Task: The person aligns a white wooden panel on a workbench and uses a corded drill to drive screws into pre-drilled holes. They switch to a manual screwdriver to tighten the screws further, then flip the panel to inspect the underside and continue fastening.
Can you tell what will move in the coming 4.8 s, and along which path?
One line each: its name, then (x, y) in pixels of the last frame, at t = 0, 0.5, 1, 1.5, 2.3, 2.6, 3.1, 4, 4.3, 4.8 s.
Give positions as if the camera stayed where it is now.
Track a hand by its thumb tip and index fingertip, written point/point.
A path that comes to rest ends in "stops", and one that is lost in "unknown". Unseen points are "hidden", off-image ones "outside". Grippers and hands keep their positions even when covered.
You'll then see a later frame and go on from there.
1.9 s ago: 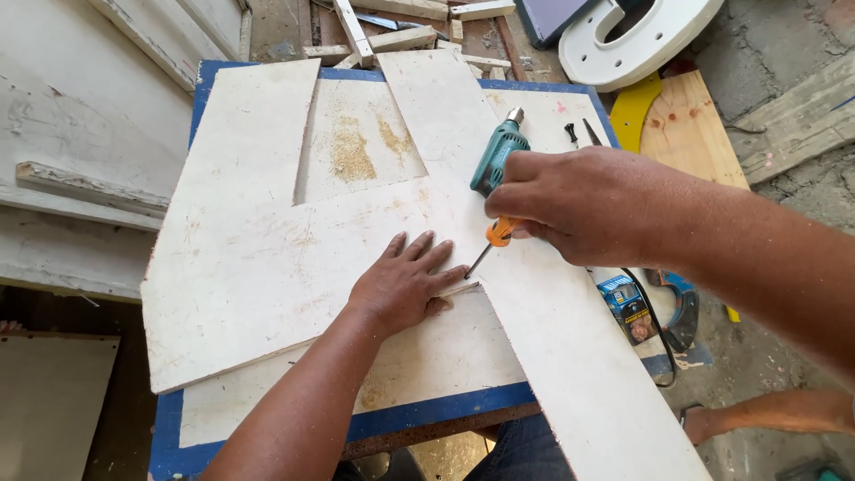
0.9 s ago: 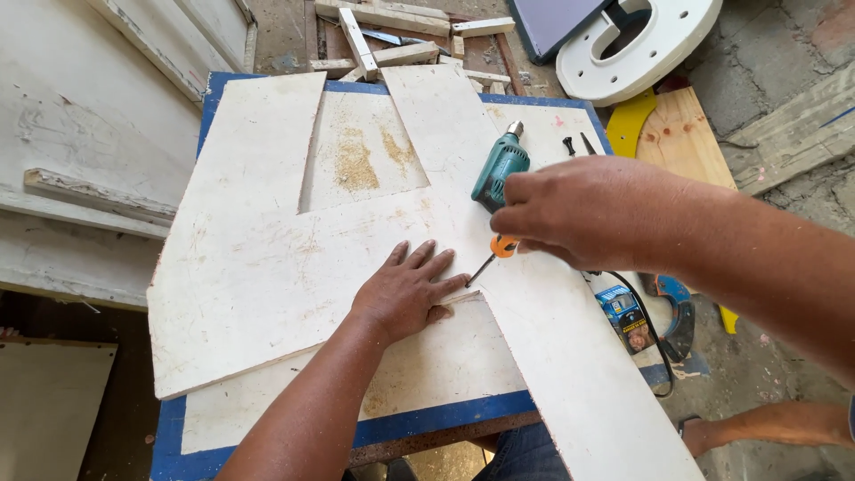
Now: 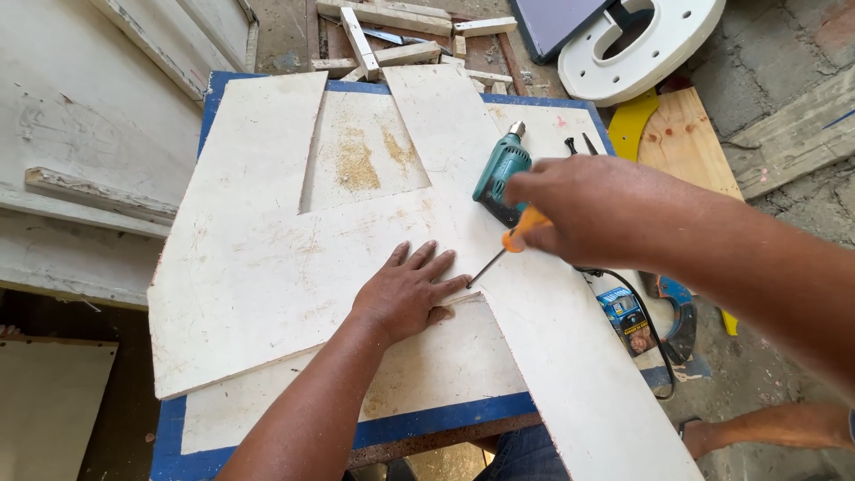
orange-handled screwdriver: (520, 235) (522, 239) (524, 251) (499, 258) (536, 246) (515, 236) (530, 244) (521, 226) (531, 229) (545, 233)
left hand: (450, 311)/(472, 280) (451, 310)/(472, 279) (451, 310)/(472, 280) (452, 313)/(473, 282) (451, 312)/(474, 280) (451, 312)/(473, 281) (495, 302)/(494, 244) (550, 252)/(530, 226) (572, 280)/(562, 248) (549, 264)/(543, 250)
right hand: (525, 231)/(515, 210) (524, 222)/(537, 210) (536, 243)/(551, 242) (503, 246)/(505, 234) (548, 259)/(508, 233) (548, 166)/(514, 189) (583, 164)/(559, 179) (535, 173)/(520, 147) (515, 200)/(477, 164) (535, 184)/(493, 150)

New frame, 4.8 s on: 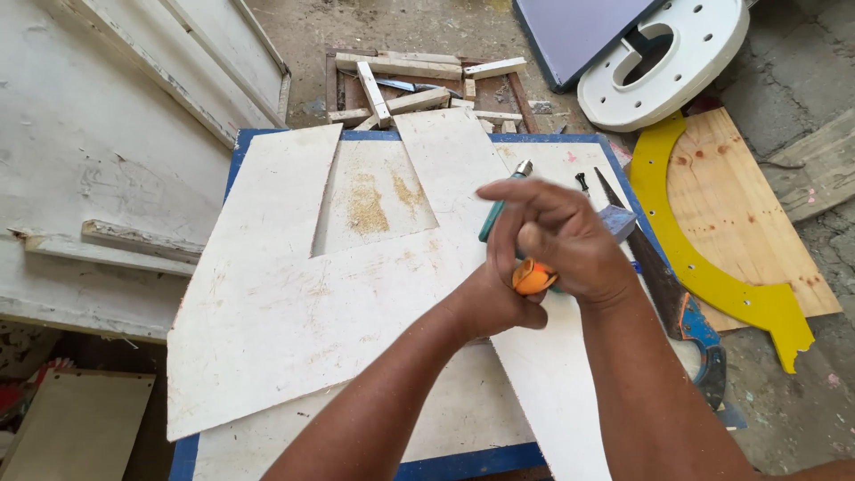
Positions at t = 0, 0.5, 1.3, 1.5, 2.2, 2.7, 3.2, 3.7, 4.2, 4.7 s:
orange-handled screwdriver: (532, 277) (504, 255) hidden hidden (502, 279) (497, 264) (493, 248) (498, 257) (505, 266) (511, 276)
small black screw: hidden hidden (479, 320) hidden hidden hidden (510, 318) (506, 318) (502, 317) (499, 332)
left hand: (545, 305)/(539, 291) (531, 280)/(526, 284) (535, 302)/(519, 292) (527, 279)/(514, 289) (521, 285)/(522, 292) (520, 268)/(516, 284) (529, 290)/(513, 297) (534, 274)/(523, 284) (526, 287)/(520, 252) (482, 328)/(485, 273)
right hand: (505, 236)/(466, 203) (505, 185)/(477, 180) (492, 216)/(459, 184) (544, 186)/(520, 166) (515, 200)/(497, 180) (545, 186)/(523, 164) (469, 245)/(434, 207) (493, 205)/(482, 183) (489, 210)/(465, 183) (544, 179)/(525, 169)

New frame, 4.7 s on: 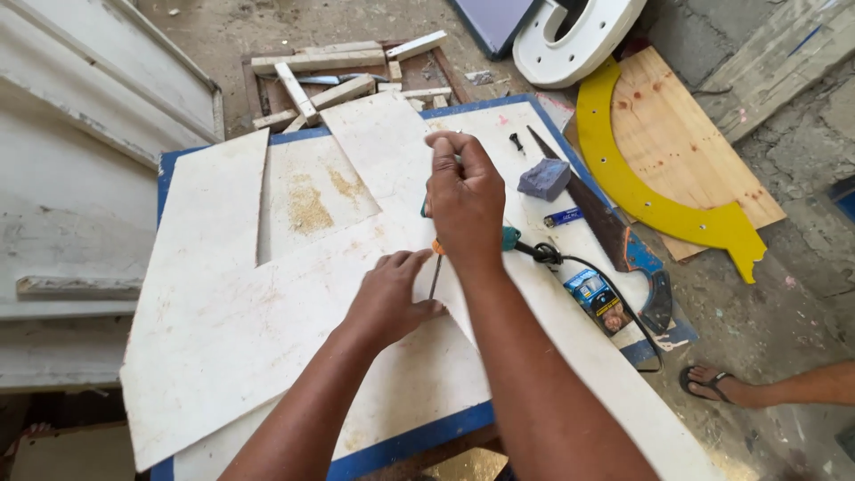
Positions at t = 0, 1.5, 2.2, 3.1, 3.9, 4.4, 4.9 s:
orange-handled screwdriver: (438, 247) (497, 209) stops
left hand: (432, 304)/(427, 251) (346, 330)/(324, 302) (152, 436)/(117, 408) (142, 453)/(133, 420) (150, 454)/(146, 428) (156, 456)/(150, 434) (156, 458)/(150, 436)
right hand: (440, 147)/(423, 142) (386, 324)/(384, 287) (385, 336)/(387, 283) (382, 335)/(384, 283) (384, 333)/(385, 282) (301, 389)/(292, 386) (283, 410)/(288, 411)

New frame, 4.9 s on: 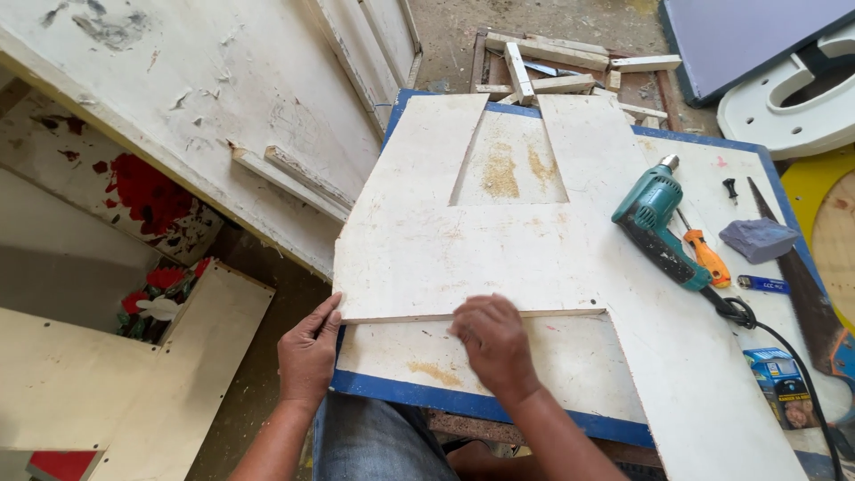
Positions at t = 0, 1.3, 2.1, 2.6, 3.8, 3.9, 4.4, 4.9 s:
teal corded drill: (651, 215) (651, 215) (651, 215) (651, 206) (428, 289) (409, 284) (393, 276) (394, 274)
left hand: (339, 315)/(338, 297) (336, 313)/(321, 289) (334, 314)/(333, 304) (334, 318)/(331, 307) (336, 319)/(340, 308) stops
right hand: (448, 328)/(452, 332) (492, 343)/(519, 292) (629, 265)/(658, 234) (638, 252)/(674, 198) (464, 320)/(458, 267) (450, 312)/(444, 256) (433, 304)/(425, 269) (437, 303)/(431, 273)

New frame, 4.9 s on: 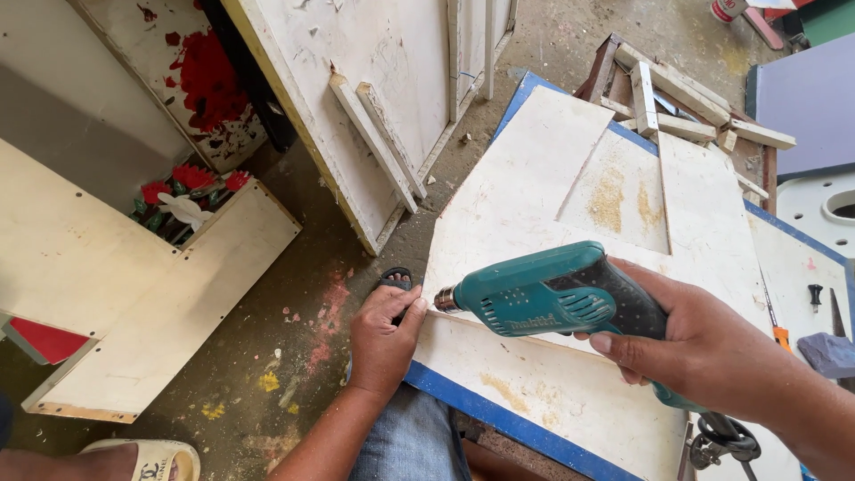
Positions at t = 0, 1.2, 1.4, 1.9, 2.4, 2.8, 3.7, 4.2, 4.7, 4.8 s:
teal corded drill: (561, 295) (522, 276) (522, 274) (517, 271) (512, 262) (508, 261) (506, 266) (506, 269) (809, 225) (846, 230)
right hand: (589, 339)/(570, 297) (558, 315)/(525, 252) (559, 312)/(521, 253) (558, 309)/(518, 250) (555, 300)/(517, 255) (549, 300)/(512, 254) (547, 300)/(509, 253) (548, 304)/(504, 240) (803, 273)/outside (843, 281)/outside

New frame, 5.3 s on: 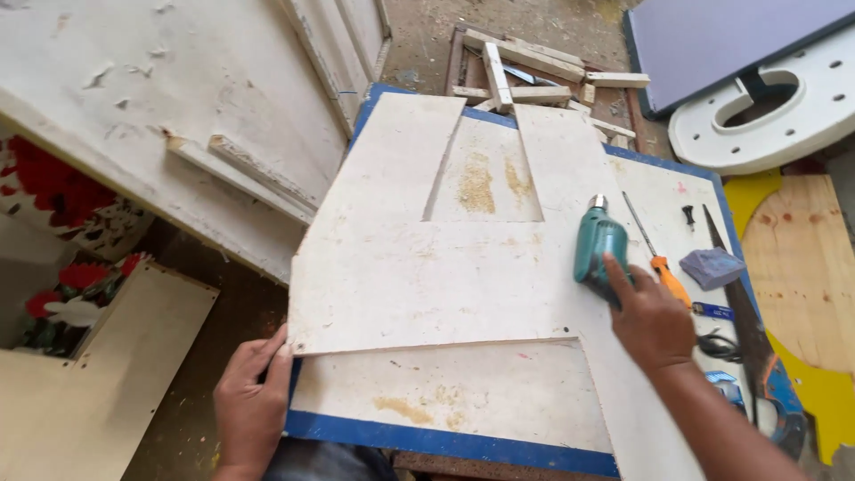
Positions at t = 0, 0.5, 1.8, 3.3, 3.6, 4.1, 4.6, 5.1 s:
orange-handled screwdriver: (664, 271) (664, 271) (664, 271) (664, 271) (664, 271) (667, 272) (644, 198) (332, 323)
teal corded drill: (601, 254) (594, 261) (596, 273) stops
left hand: (285, 353)/(285, 328) (285, 349)/(282, 328) (285, 345)/(290, 326) (285, 343)/(280, 318) (292, 351)/(305, 336) stops
right hand: (622, 297)/(607, 253) (590, 314)/(605, 273) unknown

